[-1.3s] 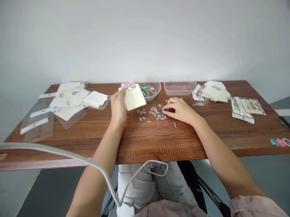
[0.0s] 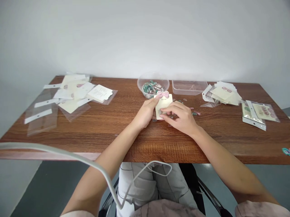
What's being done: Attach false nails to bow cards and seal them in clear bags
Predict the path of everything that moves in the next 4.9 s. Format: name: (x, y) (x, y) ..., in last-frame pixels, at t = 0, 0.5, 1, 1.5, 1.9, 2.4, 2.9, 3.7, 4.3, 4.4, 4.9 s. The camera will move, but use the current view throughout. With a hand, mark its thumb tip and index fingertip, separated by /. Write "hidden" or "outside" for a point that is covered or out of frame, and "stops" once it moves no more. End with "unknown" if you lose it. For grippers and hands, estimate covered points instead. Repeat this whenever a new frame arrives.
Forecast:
cream card with pink bow: (164, 105) (164, 105) (165, 103) (152, 93) (152, 94) (151, 94) (150, 93) (151, 94) (152, 94) stops
left hand: (162, 94)/(166, 104) (163, 96)/(166, 104) (168, 111)/(167, 99) (152, 98)/(152, 88) (150, 96)/(153, 87) (149, 96)/(152, 87) (148, 94)/(152, 87) (150, 96)/(153, 87) (150, 96)/(154, 86) (150, 96)/(153, 86) (153, 97)/(156, 88)
right hand: (162, 114)/(161, 114) (162, 114)/(161, 115) (163, 112)/(162, 110) (157, 120)/(156, 119) (156, 121)/(156, 123) (158, 118)/(162, 120) (155, 128)/(159, 129) (153, 133)/(152, 133) (154, 128)/(153, 132) (154, 128)/(153, 132) (153, 130)/(153, 132)

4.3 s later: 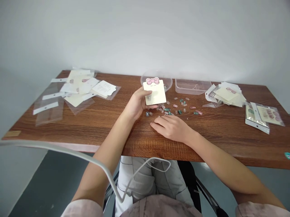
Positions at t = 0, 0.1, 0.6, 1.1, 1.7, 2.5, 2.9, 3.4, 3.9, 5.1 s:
cream card with pink bow: (155, 92) (155, 92) (156, 93) (158, 94) (157, 94) (158, 94) (162, 97) (167, 101) (167, 101) (150, 86)
grey-green false nail: hidden hidden hidden (153, 100) (151, 99) (152, 99) (156, 102) (161, 106) (161, 106) hidden
blue-grey false nail: hidden hidden hidden hidden (153, 126) (153, 125) (165, 106) (165, 107) (165, 107) hidden
left hand: (153, 93)/(157, 83) (153, 93)/(157, 83) (155, 94)/(159, 86) (158, 95)/(160, 88) (155, 93)/(159, 86) (156, 94)/(159, 87) (157, 94)/(162, 89) (163, 97)/(168, 93) (163, 97)/(169, 94) (152, 92)/(151, 81)
right hand: (155, 124)/(154, 129) (155, 125)/(154, 129) (154, 127)/(154, 129) (155, 129)/(152, 130) (156, 126)/(154, 125) (156, 124)/(155, 125) (168, 110)/(164, 108) (167, 109)/(163, 108) (167, 109)/(163, 108) (163, 113)/(160, 114)

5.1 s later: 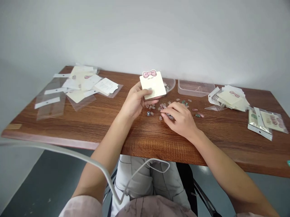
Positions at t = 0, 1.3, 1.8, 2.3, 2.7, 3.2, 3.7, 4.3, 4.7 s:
cream card with pink bow: (153, 85) (153, 87) (154, 88) (154, 88) (154, 88) (154, 88) (156, 90) (167, 99) (168, 99)
grey-green false nail: hidden hidden hidden hidden hidden hidden (151, 95) (162, 105) (162, 105)
blue-grey false nail: hidden hidden hidden hidden hidden hidden (154, 94) (164, 105) (165, 105)
teal false nail: hidden (168, 111) (168, 111) (167, 112) (159, 126) (159, 125) (163, 115) (168, 106) (168, 105)
left hand: (154, 92)/(154, 81) (155, 93)/(154, 84) (155, 93)/(155, 85) (155, 93)/(155, 85) (155, 93)/(155, 85) (156, 94)/(155, 85) (154, 92)/(156, 85) (165, 100)/(169, 93) (165, 100)/(169, 94)
right hand: (164, 113)/(161, 114) (178, 107)/(174, 107) (173, 110)/(169, 110) (168, 114)/(167, 118) (159, 126)/(160, 127) (159, 126)/(160, 126) (165, 116)/(164, 117) (172, 107)/(169, 107) (172, 107)/(168, 107)

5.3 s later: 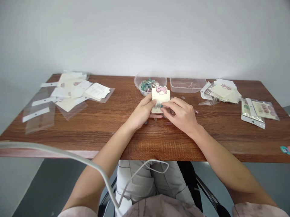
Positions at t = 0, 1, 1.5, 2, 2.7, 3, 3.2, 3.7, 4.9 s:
cream card with pink bow: (161, 99) (160, 99) (149, 91) stops
left hand: (158, 101)/(162, 94) (163, 105)/(161, 95) (154, 97)/(150, 90) stops
right hand: (165, 107)/(162, 107) (164, 107)/(162, 105) (166, 115)/(166, 115) (166, 114)/(166, 118) (170, 111)/(167, 112) (170, 110)/(168, 112) (168, 111)/(166, 113) (162, 111)/(161, 112) (160, 115)/(160, 117)

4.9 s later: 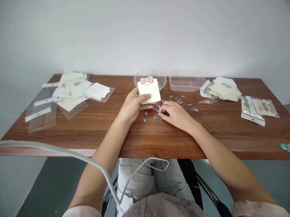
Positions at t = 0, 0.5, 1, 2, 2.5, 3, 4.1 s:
cream card with pink bow: (149, 90) (148, 90) (148, 90) (147, 90) (149, 91) (155, 95) (160, 98)
small grey-blue false nail: hidden (164, 101) (159, 112) (149, 132) (149, 131) (164, 101) (162, 104)
left hand: (153, 95)/(149, 89) (152, 96)/(149, 89) (151, 95)/(148, 89) (151, 95)/(148, 89) (152, 95)/(149, 89) (155, 98)/(156, 92) (162, 101)/(160, 95)
right hand: (160, 113)/(160, 116) (169, 103)/(167, 104) (155, 123)/(155, 128) (150, 135)/(148, 133) (148, 134)/(149, 132) (165, 103)/(163, 102) (163, 105)/(161, 105)

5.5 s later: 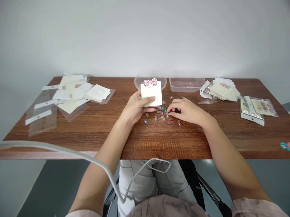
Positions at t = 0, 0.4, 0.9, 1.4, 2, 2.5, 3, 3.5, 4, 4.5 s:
cream card with pink bow: (151, 93) (152, 93) (154, 94) (156, 97) (159, 98) (160, 98) (161, 99) stops
small grey-blue false nail: hidden hidden hidden (160, 102) (162, 104) (162, 105) (163, 106) stops
small pale false nail: (167, 115) (167, 114) (169, 105) (169, 101) (165, 104) (165, 105) stops
left hand: (157, 99)/(153, 91) (157, 99)/(154, 91) (158, 99)/(154, 92) (161, 103)/(157, 93) (164, 109)/(159, 95) (165, 111)/(160, 95) (166, 111)/(162, 96) stops
right hand: (170, 113)/(168, 114) (168, 114)/(166, 114) (171, 106)/(171, 106) (172, 103)/(170, 102) (167, 106)/(166, 106) (167, 106)/(166, 107) (167, 107)/(167, 108) stops

